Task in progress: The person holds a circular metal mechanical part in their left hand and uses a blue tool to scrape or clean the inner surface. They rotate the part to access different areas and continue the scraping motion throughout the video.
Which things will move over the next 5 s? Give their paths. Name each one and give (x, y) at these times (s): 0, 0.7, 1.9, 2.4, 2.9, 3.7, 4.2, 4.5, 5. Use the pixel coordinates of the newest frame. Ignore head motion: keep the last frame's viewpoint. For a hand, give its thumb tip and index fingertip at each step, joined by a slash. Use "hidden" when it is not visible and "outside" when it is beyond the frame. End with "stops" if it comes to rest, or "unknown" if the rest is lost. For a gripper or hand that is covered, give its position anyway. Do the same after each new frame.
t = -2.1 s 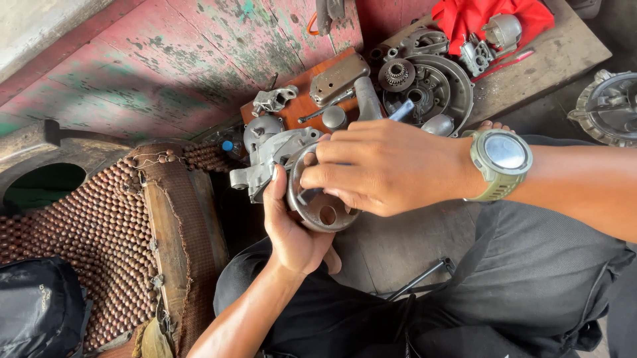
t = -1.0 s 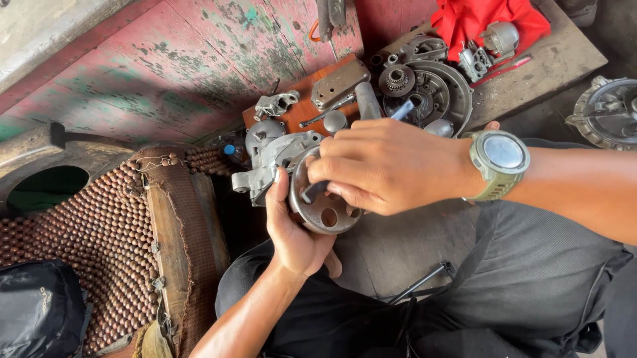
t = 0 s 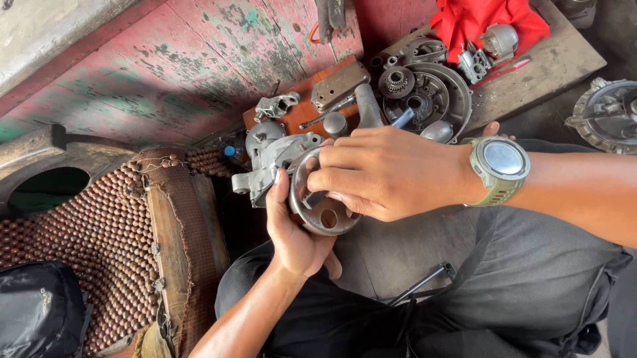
round metal clutch bell with holes: (327, 193) (328, 193) (330, 194) (330, 193) (340, 193) (360, 175) (355, 163) stops
blue-handled scraping tool: (358, 157) (362, 154) (361, 157) (364, 151) (381, 166) (410, 126) (406, 125) (407, 128) (408, 108)
left hand: (279, 169)/(325, 169) (280, 170)/(329, 168) (283, 170)/(328, 175) (282, 169)/(326, 164) (293, 170)/(345, 146) (316, 136)/(381, 136) (312, 130)/(373, 123) (303, 132)/(368, 115) (299, 133)/(367, 107)
right hand: (333, 193)/(317, 184) (342, 184)/(321, 181) (343, 188)/(317, 181) (346, 181)/(322, 175) (354, 189)/(333, 184) (376, 149)/(350, 140) (382, 125)/(357, 119) (379, 124)/(356, 120) (383, 124)/(359, 126)

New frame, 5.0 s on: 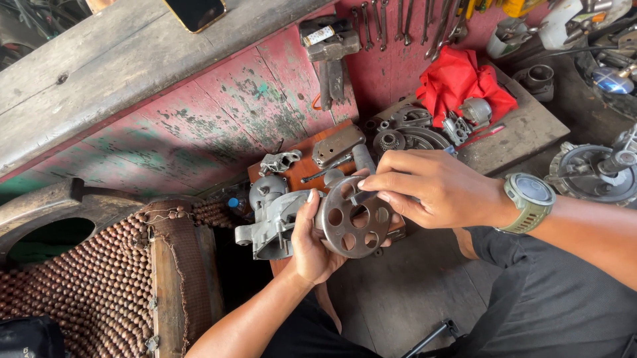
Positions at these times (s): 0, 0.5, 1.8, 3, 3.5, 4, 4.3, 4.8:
right hand: (382, 187)/(362, 188) (393, 185)/(368, 185) (394, 185)/(375, 191) (395, 185)/(372, 193) (395, 196)/(374, 192) (398, 193)/(374, 190) (396, 202)/(373, 195) (398, 194)/(372, 189)

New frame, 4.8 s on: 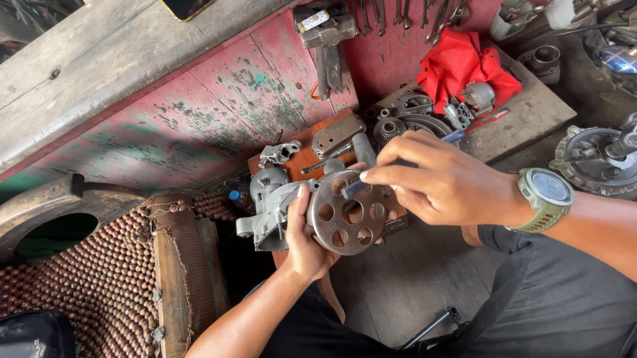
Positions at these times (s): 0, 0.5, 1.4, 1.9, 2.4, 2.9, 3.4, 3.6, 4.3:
blue-handled scraping tool: (403, 163) (406, 156) (406, 157) (407, 156) (399, 162) (389, 172) (392, 170) (396, 157) (397, 157)
left hand: (303, 184)/(362, 164) (303, 184)/(361, 163) (304, 185)/(360, 164) (304, 186)/(364, 170) (303, 186)/(360, 167) (299, 187)/(356, 165) (302, 189)/(360, 173) (303, 193)/(363, 182) (311, 196)/(358, 171)
right hand: (393, 180)/(366, 176) (393, 175)/(367, 171) (395, 172)/(366, 168) (397, 171)/(366, 166) (390, 178)/(360, 172) (384, 187)/(352, 182) (384, 185)/(353, 180) (386, 173)/(356, 167) (380, 179)/(358, 169)

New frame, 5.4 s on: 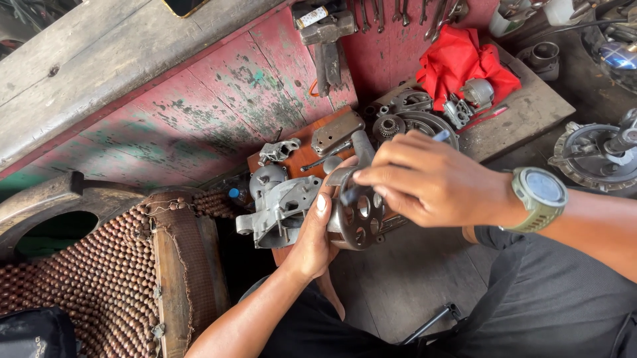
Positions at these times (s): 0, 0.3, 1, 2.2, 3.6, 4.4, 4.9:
left hand: (325, 194)/(358, 159) (327, 194)/(358, 159) (330, 202)/(354, 161) (325, 194)/(357, 162) (321, 183)/(363, 163) (328, 187)/(383, 186) (328, 187)/(376, 187)
right hand: (379, 186)/(359, 176) (377, 185)/(360, 174) (380, 165)/(363, 155) (378, 181)/(360, 170) (376, 191)/(357, 183) (379, 178)/(360, 172) (371, 185)/(352, 180)

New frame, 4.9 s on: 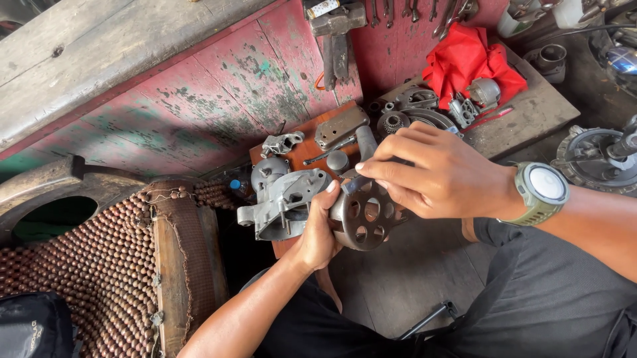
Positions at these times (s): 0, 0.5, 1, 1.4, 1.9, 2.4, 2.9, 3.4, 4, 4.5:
blue-handled scraping tool: (400, 158) (401, 163) (397, 169) (400, 168) (397, 176) (397, 176) (397, 174) (402, 163) (402, 167) (397, 178)
left hand: (336, 179)/(383, 181) (335, 177)/(378, 178) (331, 178)/(378, 176) (333, 176)/(383, 177) (332, 175)/(382, 183) (330, 173)/(384, 176) (330, 172)/(385, 179) (330, 172)/(390, 192) (329, 172)/(388, 183) (328, 173)/(383, 183)
right hand: (380, 178)/(361, 172) (381, 183)/(363, 176) (380, 193)/(360, 185) (382, 187)/(361, 179) (381, 192)/(359, 185) (378, 195)/(357, 188) (377, 194)/(357, 186) (380, 183)/(361, 177) (378, 186)/(361, 179) (377, 197)/(358, 190)

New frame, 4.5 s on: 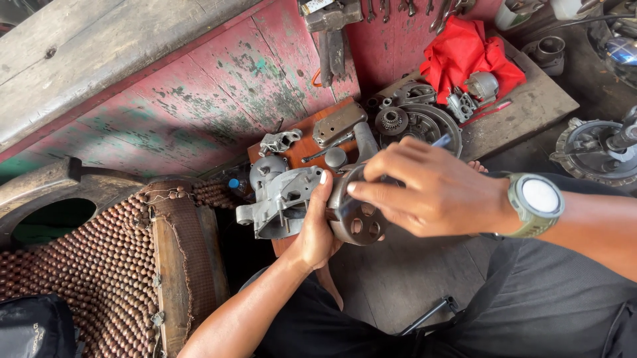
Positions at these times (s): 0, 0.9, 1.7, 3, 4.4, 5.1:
round metal clutch bell with holes: (358, 205) (359, 203) (356, 201) (353, 205) (350, 206) (340, 194)
blue-handled scraping tool: (394, 175) (392, 170) (399, 144) (393, 152) (392, 157) (367, 183)
left hand: (325, 171)/(381, 180) (325, 168)/(382, 186) (322, 167)/(387, 178) (316, 169)/(376, 178) (311, 170)/(365, 174) (300, 167)/(360, 170)
right hand: (375, 194)/(355, 188) (372, 188)/(352, 184) (372, 162)/(357, 158) (368, 170)/(351, 167) (365, 177)/(349, 174) (351, 205)/(328, 198)

